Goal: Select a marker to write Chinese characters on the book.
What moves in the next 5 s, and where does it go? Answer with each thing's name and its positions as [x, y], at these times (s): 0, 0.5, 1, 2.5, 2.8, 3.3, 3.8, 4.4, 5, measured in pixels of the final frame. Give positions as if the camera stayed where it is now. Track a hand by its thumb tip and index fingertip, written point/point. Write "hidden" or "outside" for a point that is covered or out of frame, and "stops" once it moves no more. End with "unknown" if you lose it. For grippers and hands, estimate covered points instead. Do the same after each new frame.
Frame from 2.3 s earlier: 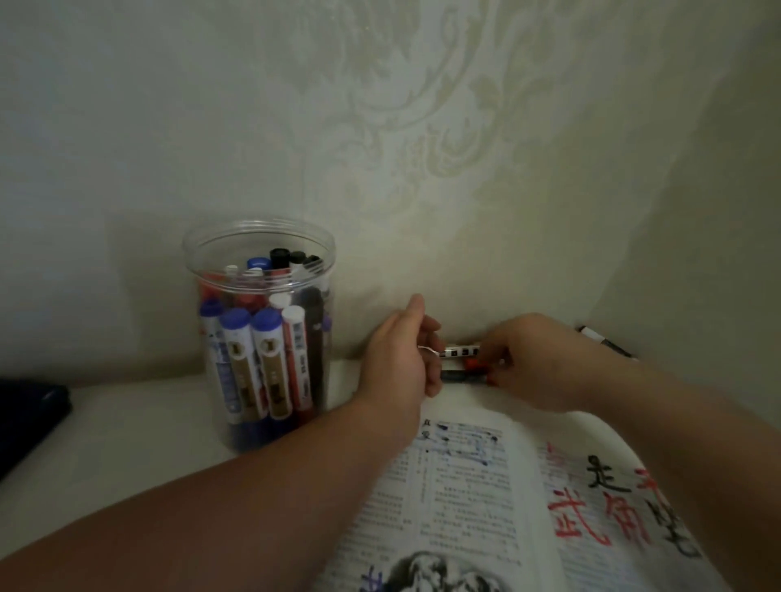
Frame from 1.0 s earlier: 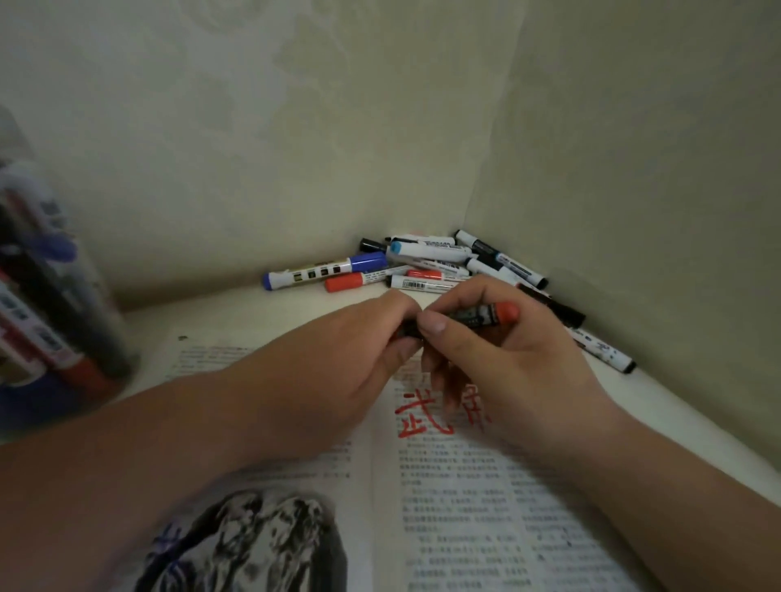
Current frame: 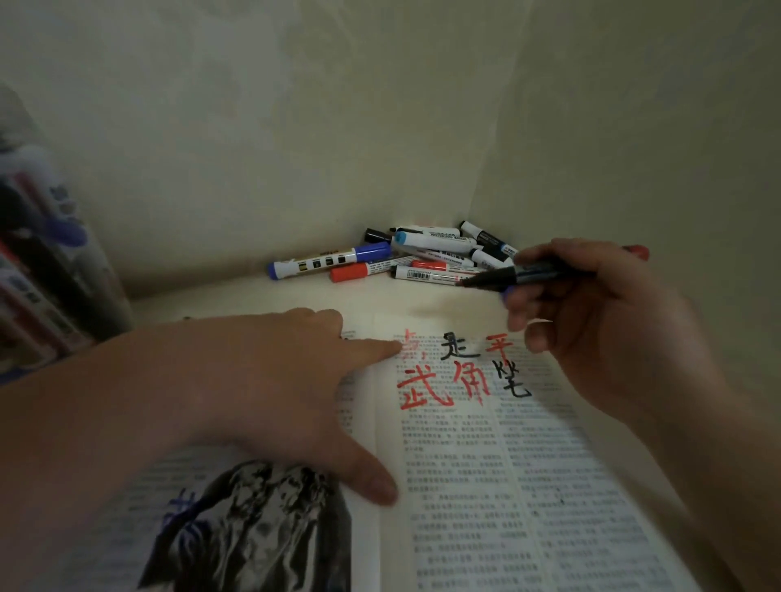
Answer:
black marker with red end: [549, 269] [491, 340] [485, 338] [481, 344] [482, 346] [479, 345] [477, 358] [490, 344] [494, 339]
left hand: [408, 498]/[414, 327] [435, 453]/[412, 322] [432, 459]/[417, 329] [431, 455]/[417, 332] [432, 455]/[416, 331] [432, 453]/[414, 328] [429, 460]/[413, 328] stops
right hand: [545, 252]/[519, 271] [434, 373]/[442, 367] [428, 368]/[430, 370] [429, 377]/[432, 384] [426, 379]/[430, 385] [427, 378]/[431, 384] [423, 399]/[426, 399] [434, 377]/[440, 382] [444, 373]/[449, 379]

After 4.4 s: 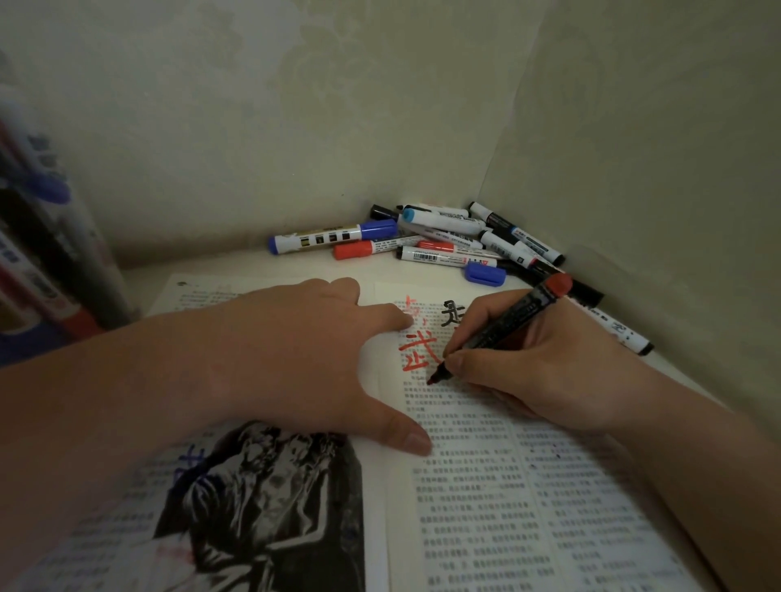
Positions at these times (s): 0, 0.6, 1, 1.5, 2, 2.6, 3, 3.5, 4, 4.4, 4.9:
black marker with red end: [503, 327] [507, 322] [503, 340] [578, 263] [545, 283] [504, 302] [464, 286] [462, 303] [467, 220] hidden hidden
red marker cap: hidden hidden hidden [415, 303] [447, 349] [443, 361] [434, 376] [439, 383] [409, 301] hidden hidden
left hand: [439, 444]/[422, 308] [437, 447]/[421, 308] [440, 446]/[422, 309] [464, 345]/[480, 223] [473, 373]/[497, 232] [473, 377]/[487, 230] [464, 378]/[467, 220] [463, 378]/[471, 231] [442, 210]/[432, 209] unknown
right hand: [442, 359]/[449, 365] [453, 357]/[458, 362] [445, 380]/[447, 383] [508, 300]/[522, 293] [457, 297]/[493, 311] [458, 277]/[470, 326] [457, 298]/[483, 192] [456, 295]/[487, 221] [463, 199]/[530, 65] unknown

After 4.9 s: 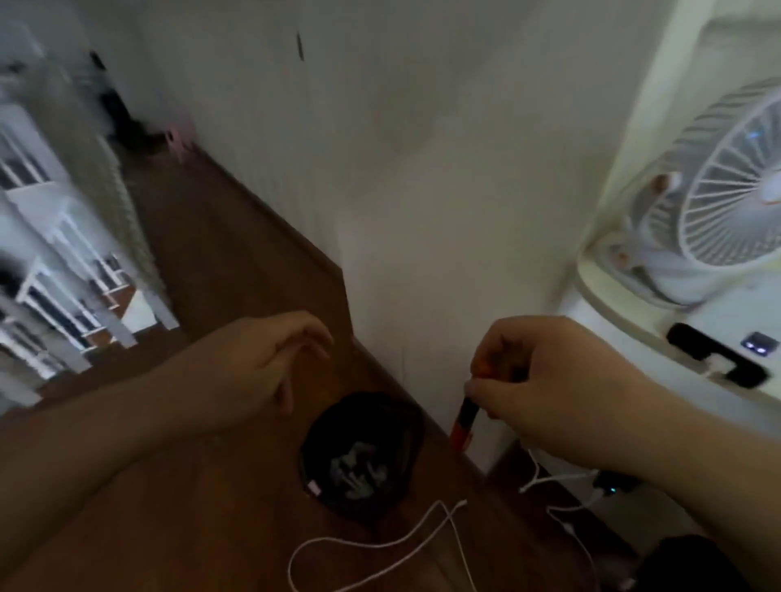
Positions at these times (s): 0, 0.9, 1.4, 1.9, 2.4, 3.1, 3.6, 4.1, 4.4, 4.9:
left hand: [304, 333]/[335, 341] outside unknown
right hand: [467, 377]/[476, 377] outside unknown

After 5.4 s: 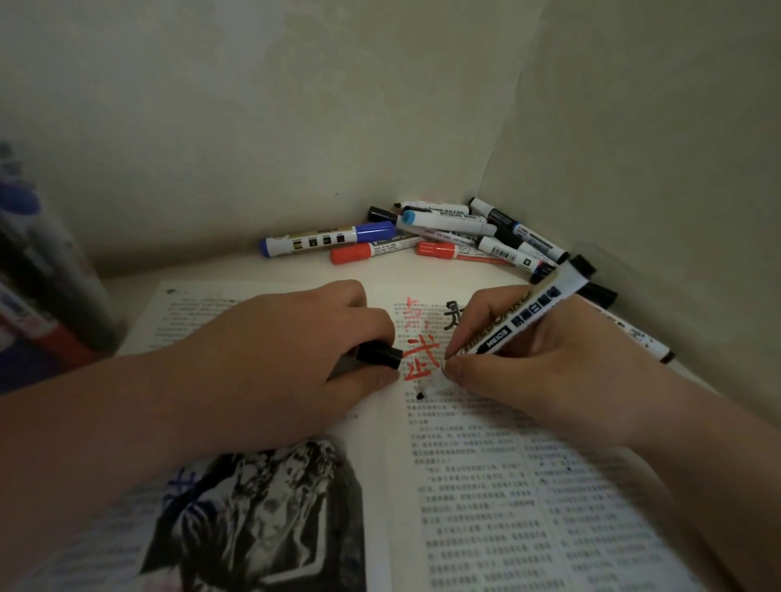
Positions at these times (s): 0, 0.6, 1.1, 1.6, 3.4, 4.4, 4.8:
white marker with WHITEBOARD lettering: [512, 323] [522, 314] [523, 315] [579, 271] [449, 278] outside [18, 95]
slim black marker cap: [379, 355] [380, 356] [381, 351] [399, 352] [363, 283] hidden hidden
left hand: [409, 365]/[407, 345] [405, 368]/[404, 346] [410, 358]/[408, 342] [426, 358]/[414, 352] [388, 294]/[383, 271] [305, 301]/[335, 246] [289, 272]/[324, 253]
right hand: [442, 366]/[456, 380] [452, 355]/[465, 362] [462, 367]/[463, 366] [501, 317]/[502, 311] [512, 272]/[522, 258] unknown

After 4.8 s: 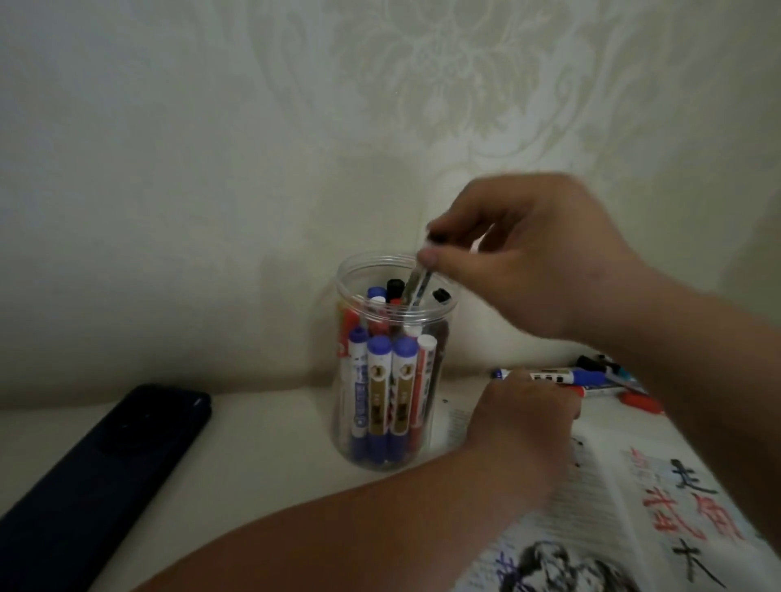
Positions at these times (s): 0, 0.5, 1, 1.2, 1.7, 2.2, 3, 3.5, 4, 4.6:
white marker with WHITEBOARD lettering: [419, 281] [385, 284] hidden hidden hidden hidden hidden hidden hidden hidden
wide black marker cap: outside outside outside outside outside outside outside outside outside [777, 546]
left hand: [550, 408]/[570, 396] [553, 409]/[582, 396] [579, 434]/[582, 431] [609, 439]/[598, 438] [722, 521]/[705, 473] [732, 503]/[698, 513] [692, 478]/[702, 490] [687, 497]/[700, 478] [691, 535]/[724, 487] [686, 532]/[651, 504]
right hand: [421, 247]/[424, 243] [645, 347]/[636, 345] outside outside [723, 472]/[701, 465] [694, 489]/[710, 488] outside outside [766, 529]/outside [780, 540]/outside

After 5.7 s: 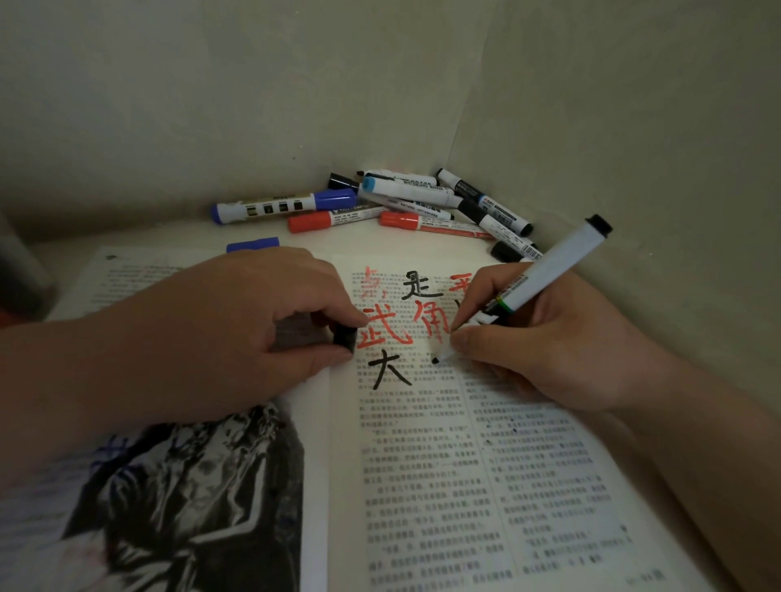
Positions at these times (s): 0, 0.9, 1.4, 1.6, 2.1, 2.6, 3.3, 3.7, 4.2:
white marker with green band: [528, 286] [531, 278] [535, 284] [528, 283] [528, 284] [526, 286] [439, 279] [422, 269] [434, 276]
wide black marker cap: [343, 338] [344, 336] [344, 336] [344, 336] [345, 337] [344, 336] [368, 379] [374, 371] hidden
left hand: [351, 342]/[350, 326] [351, 344]/[350, 326] [353, 347]/[372, 319] [353, 348]/[374, 322] [355, 350]/[377, 320] [363, 348]/[383, 321] [396, 397]/[413, 320] [390, 395]/[388, 357] [396, 366]/[394, 355]
right hand: [450, 339]/[461, 338] [458, 332]/[476, 332] [459, 345]/[468, 341] [446, 342]/[468, 339] [462, 348]/[471, 346] [449, 345]/[469, 345] [366, 321]/[382, 342] [351, 334]/[378, 344] [350, 336]/[369, 329]

